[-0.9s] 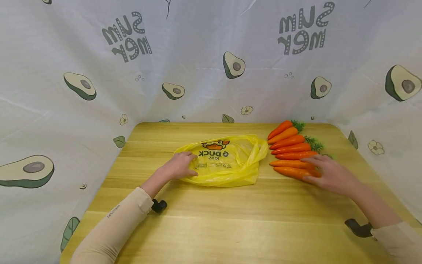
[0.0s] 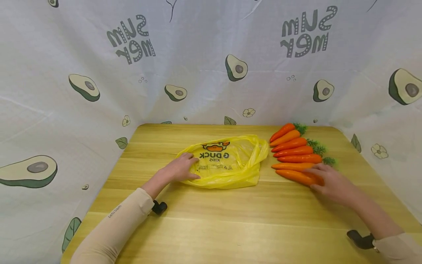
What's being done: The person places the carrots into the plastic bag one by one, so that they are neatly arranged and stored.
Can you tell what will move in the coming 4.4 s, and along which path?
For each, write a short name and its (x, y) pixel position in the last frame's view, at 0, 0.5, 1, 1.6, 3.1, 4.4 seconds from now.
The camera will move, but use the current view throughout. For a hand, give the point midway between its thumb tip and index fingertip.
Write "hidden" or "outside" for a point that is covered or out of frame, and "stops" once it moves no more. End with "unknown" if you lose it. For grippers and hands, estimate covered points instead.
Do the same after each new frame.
orange carrot: (299, 177) (299, 178) (299, 179) (295, 174) (257, 147) (226, 150)
right hand: (316, 180) (316, 182) (315, 182) (312, 178) (272, 149) (240, 150)

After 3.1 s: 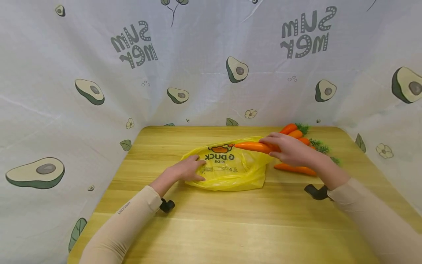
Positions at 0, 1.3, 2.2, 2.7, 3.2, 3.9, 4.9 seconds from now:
orange carrot: (257, 147) (228, 151) stops
right hand: (273, 150) (242, 151) (239, 149) (235, 150) (238, 150) (238, 152) (249, 149)

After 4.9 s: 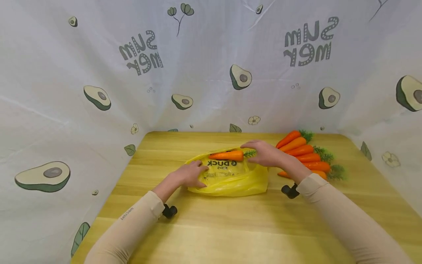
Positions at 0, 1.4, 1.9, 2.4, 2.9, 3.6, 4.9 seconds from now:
orange carrot: (310, 175) (310, 175) (310, 175) (310, 175) (300, 175) stops
right hand: (252, 155) (294, 168) (309, 174) (315, 177) (319, 179) stops

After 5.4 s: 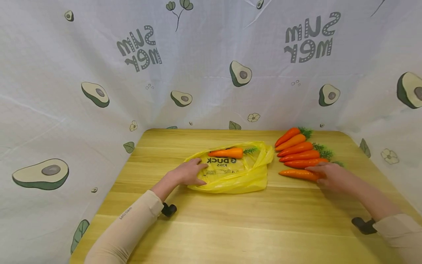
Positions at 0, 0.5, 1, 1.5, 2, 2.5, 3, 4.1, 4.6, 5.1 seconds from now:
orange carrot: (301, 175) (301, 175) (299, 175) (296, 171) (294, 166) (284, 156) (269, 151) (240, 152) (233, 154) (229, 157)
right hand: (321, 176) (321, 176) (319, 177) (316, 174) (313, 168) (303, 159) (285, 155) (259, 154) (250, 156) (245, 158)

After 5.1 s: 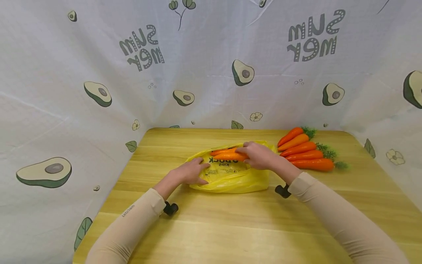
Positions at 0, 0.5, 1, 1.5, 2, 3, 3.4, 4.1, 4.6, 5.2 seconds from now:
right hand: (247, 158) (245, 159) (245, 160) (245, 161) (249, 158) (282, 154) (299, 155) (316, 159) (324, 163) (327, 166)

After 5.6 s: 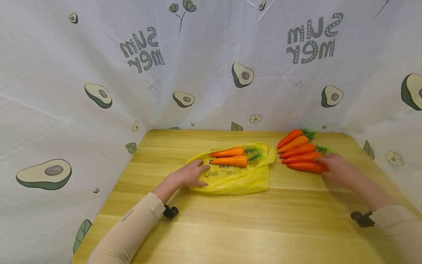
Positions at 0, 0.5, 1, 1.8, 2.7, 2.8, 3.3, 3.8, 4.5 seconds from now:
red-orange carrot: (308, 167) (310, 170) (310, 170) (304, 165) (290, 160) (287, 159) (272, 154) (256, 155) (234, 161)
right hand: (328, 168) (328, 170) (327, 171) (321, 167) (299, 158) (296, 157) (280, 154) (264, 155) (246, 162)

